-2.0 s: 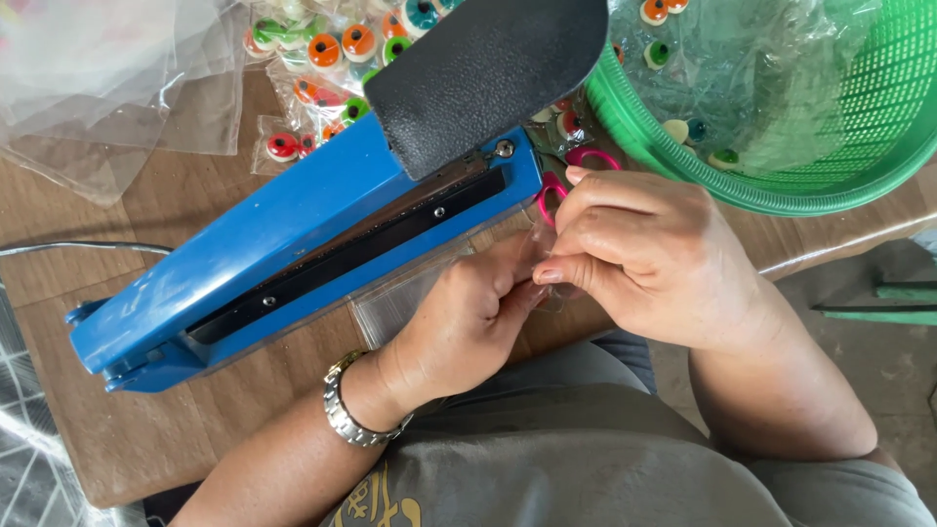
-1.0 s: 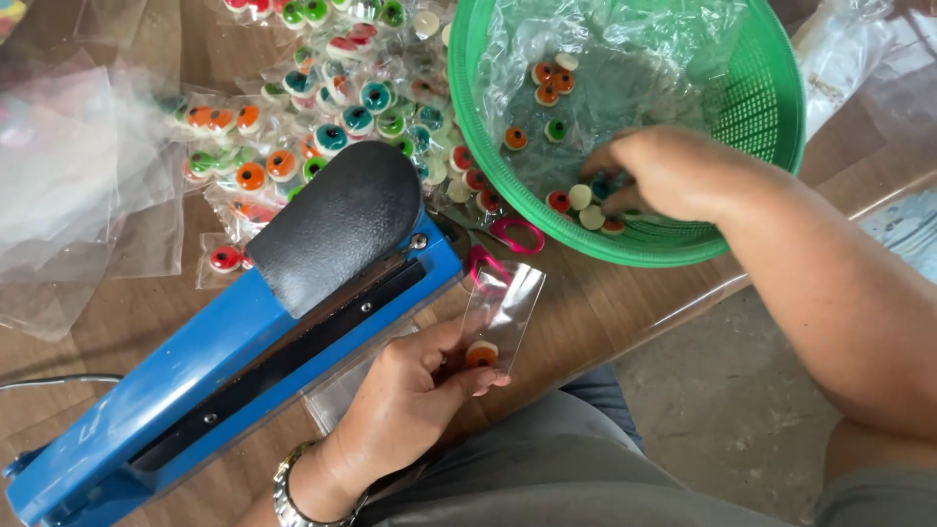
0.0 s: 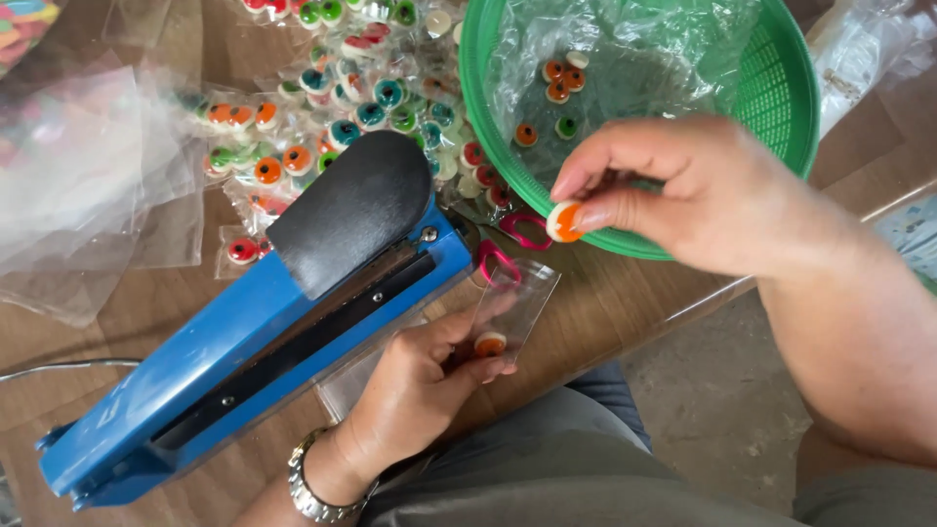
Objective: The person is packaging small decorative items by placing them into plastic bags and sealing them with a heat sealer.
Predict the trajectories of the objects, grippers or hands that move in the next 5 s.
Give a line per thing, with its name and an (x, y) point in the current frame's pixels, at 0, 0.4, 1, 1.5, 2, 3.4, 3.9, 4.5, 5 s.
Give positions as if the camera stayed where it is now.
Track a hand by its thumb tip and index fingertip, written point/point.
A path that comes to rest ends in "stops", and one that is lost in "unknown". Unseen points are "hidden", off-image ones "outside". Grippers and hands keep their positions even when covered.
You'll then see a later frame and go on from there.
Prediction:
small clear plastic bag with orange eyeball candies: (512, 312) (506, 316) (504, 302) (502, 295) (500, 297) (473, 318) (473, 321) (474, 327) (473, 342)
orange eyeball candy: (565, 221) (511, 283) (498, 320) (497, 314) (498, 312) hidden (474, 335) (473, 348) (471, 359)
orange eyeball candy: (526, 135) (526, 135) (526, 135) (539, 119) (509, 284) (479, 306) (477, 306) (482, 311) (484, 323)
left hand: (510, 369)/(512, 292) (508, 366)/(511, 290) (503, 365)/(507, 305) (512, 357)/(507, 335) (505, 352)/(505, 295) (476, 331)/(480, 316) (469, 329)/(475, 325) (465, 331)/(470, 334) (473, 342)/(473, 344)
right hand: (577, 219)/(554, 192) (510, 284)/(512, 274) (575, 84)/(561, 77) (538, 124)/(539, 136) (530, 293)/(487, 256) (485, 311)/(492, 248) (506, 294)/(492, 252) (489, 328)/(472, 292) (489, 339)/(473, 307)

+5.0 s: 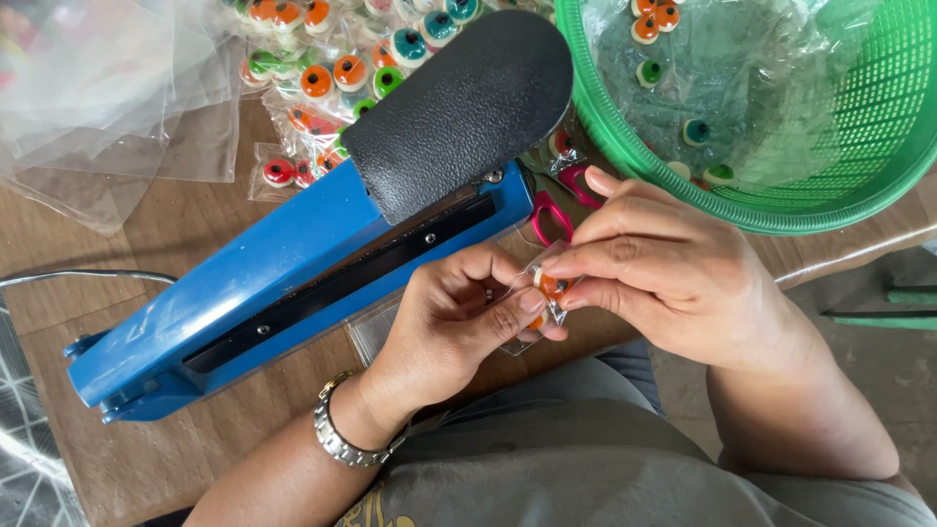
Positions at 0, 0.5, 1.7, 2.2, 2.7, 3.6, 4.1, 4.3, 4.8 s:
small clear plastic bag with orange eyeball candies: (540, 302) (538, 303) (532, 329) (542, 307) (533, 321) (557, 306) (539, 297) (545, 289) (529, 275)
orange eyeball candy: hidden hidden (498, 352) hidden hidden hidden (497, 332) (502, 323) (500, 338)
orange eyeball candy: (536, 319) (531, 322) (528, 338) (527, 334) (526, 330) (528, 330) (523, 317) (527, 309) (517, 296)
orange eyeball candy: (552, 281) (549, 276) (561, 305) (551, 301) (553, 302) (565, 302) (548, 288) (553, 279) (536, 269)
left hand: (539, 301)/(536, 303) (541, 298)/(539, 305) (550, 307)/(532, 299) (549, 296)/(525, 295) (550, 300)/(528, 297) (547, 310)/(541, 253) (527, 296)/(531, 239) (526, 289)/(531, 235) (509, 286)/(505, 237)
right hand: (560, 300)/(547, 262) (559, 300)/(569, 288) (578, 307)/(557, 293) (555, 282)/(560, 291) (558, 307)/(560, 294) (626, 264)/(628, 273) (689, 379)/(665, 359) (659, 383)/(635, 375) (571, 270)/(567, 231)

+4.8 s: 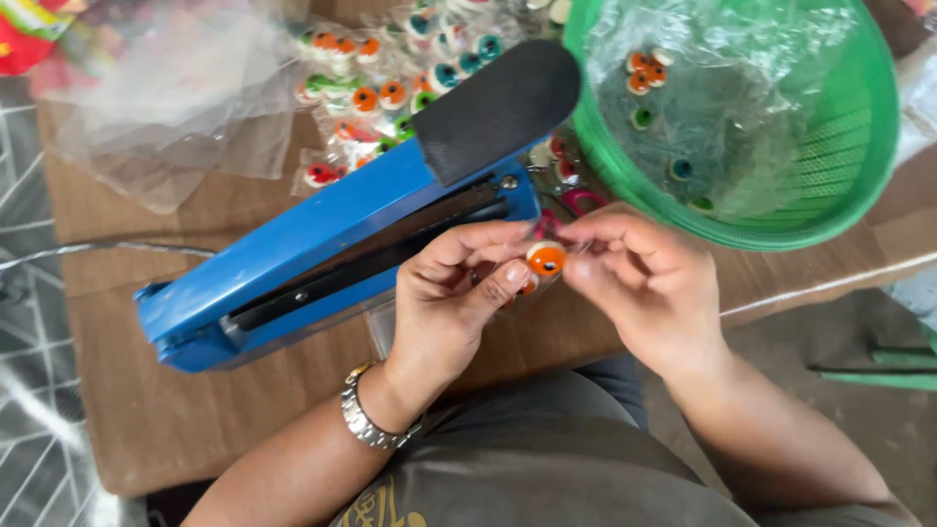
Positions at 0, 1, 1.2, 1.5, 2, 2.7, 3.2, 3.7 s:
small clear plastic bag with orange eyeball candies: (539, 268) (498, 307) (493, 312) (482, 312) (425, 281) (420, 282) (425, 279) (426, 278)
orange eyeball candy: (510, 324) (507, 347) (502, 351) (493, 346) (443, 316) (434, 316) (438, 313) (439, 310)
orange eyeball candy: (527, 285) (503, 315) (499, 318) (493, 315) (431, 287) (426, 287) (430, 283) (432, 280)
orange eyeball candy: (546, 259) (495, 290) (489, 296) (477, 295) (408, 262) (404, 263) (411, 256) (409, 253)
blue heat sealer with black handle: (344, 234) (344, 234) (344, 234) (344, 234) (344, 234) (344, 234) (344, 234) (365, 244)
left hand: (522, 274)/(520, 234) (505, 343)/(482, 279) (502, 340)/(480, 280) (495, 333)/(474, 279) (440, 315)/(418, 271) (441, 325)/(445, 311) (437, 323)/(438, 302) (434, 318)/(438, 297)
right hand: (574, 267)/(572, 234) (509, 256)/(498, 266) (511, 264)/(500, 267) (495, 267)/(491, 269) (475, 242)/(475, 223) (433, 346)/(376, 239) (471, 328)/(459, 289) (426, 67)/(462, 86)

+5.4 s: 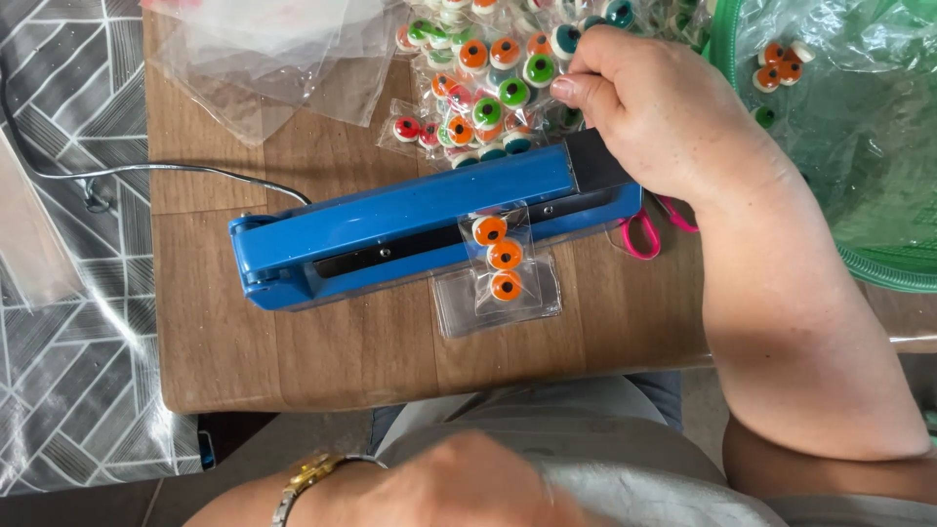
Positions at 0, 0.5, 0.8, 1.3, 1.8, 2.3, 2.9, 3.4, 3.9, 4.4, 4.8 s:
small clear plastic bag with orange eyeball candies: (501, 255) (501, 255) (501, 255) (503, 261) (502, 251) (497, 253) (495, 261) (502, 253) (541, 287) (576, 294) (580, 299)
orange eyeball candy: (505, 287) (505, 287) (505, 287) (507, 290) (509, 286) hidden hidden hidden (539, 324) (564, 330) (568, 333)
orange eyeball candy: (505, 255) (505, 255) (505, 255) (506, 259) (506, 258) (503, 258) (500, 264) (505, 257) (546, 298) (570, 307) (573, 309)
orange eyeball candy: (490, 230) (490, 230) (490, 230) (492, 233) (490, 230) (489, 231) (490, 231) (491, 232) (535, 272) (572, 273) (577, 275)
blue heat sealer with black handle: (436, 215) (433, 215) (436, 211) (442, 212) (445, 197) (441, 188) stops
right hand: (563, 81)/(580, 99) (559, 79)/(574, 98) (559, 78)/(574, 100) (572, 70)/(602, 104) (753, 63)/outside (484, 336)/(483, 207) (460, 349)/(436, 222) (520, 196)/(527, 187) (580, 242)/(579, 203) (578, 304)/(617, 221) (577, 311)/(618, 210)

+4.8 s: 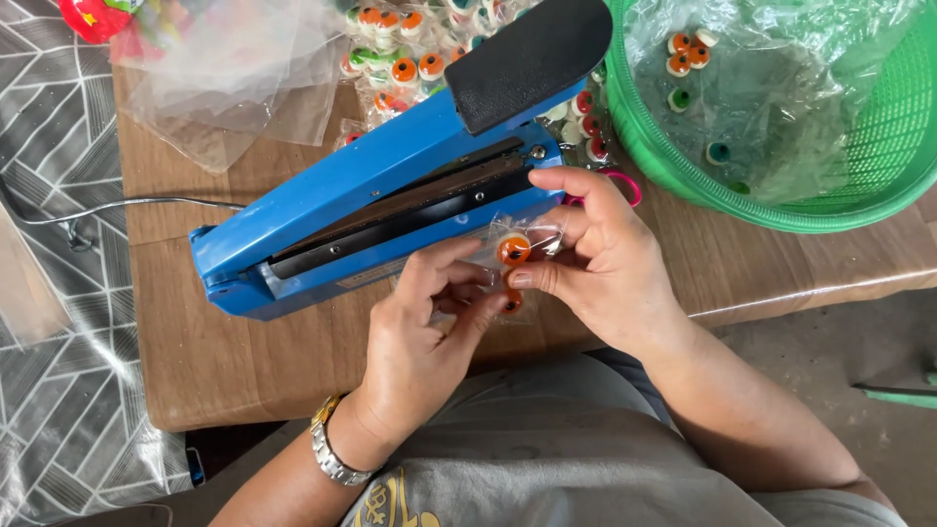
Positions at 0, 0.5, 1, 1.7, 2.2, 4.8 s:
small clear plastic bag with orange eyeball candies: (517, 269) (515, 276) (514, 283) (590, 234) hidden hidden
orange eyeball candy: (509, 302) (498, 302) (496, 309) (566, 266) hidden hidden
orange eyeball candy: (512, 279) (513, 279) (508, 290) (587, 243) hidden hidden
orange eyeball candy: (512, 249) (533, 248) (524, 263) (614, 211) hidden hidden
blue heat sealer with black handle: (385, 189) (385, 189) (385, 189) (385, 189) (385, 189) (386, 211)
small empty clear plastic bag: hidden hidden hidden (456, 282) (466, 278) (435, 253)
left hand: (498, 300)/(478, 252) (489, 285)/(506, 246) (523, 316)/(501, 287) (510, 332)/(519, 334) (453, 296)/(452, 283) (394, 272)/(475, 275)
right hand: (512, 279)/(535, 183) (521, 272)/(539, 191) (512, 282)/(519, 218) (596, 238)/(587, 183) (622, 72)/(649, 72) (486, 76)/(492, 63)

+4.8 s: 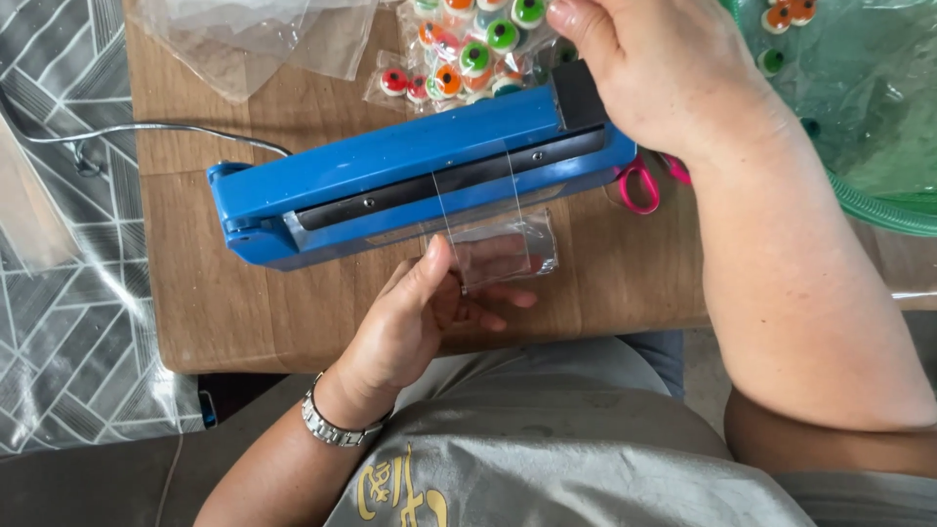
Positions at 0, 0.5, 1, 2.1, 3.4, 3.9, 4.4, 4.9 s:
small empty clear plastic bag: (482, 220) (486, 218) (482, 216) (524, 201) (623, 322) (634, 272) (628, 260) (658, 291)
teal eyeball candy: (810, 127) (810, 127) (810, 127) (810, 127) (810, 127) (810, 127) (810, 127) (817, 149)
left hand: (438, 238)/(520, 248) (496, 275)/(530, 277) (499, 256)/(532, 248) (537, 263)/(562, 268) (601, 303)/(562, 283) (634, 282)/(634, 288) (616, 249)/(621, 229) (658, 267)/(660, 274)

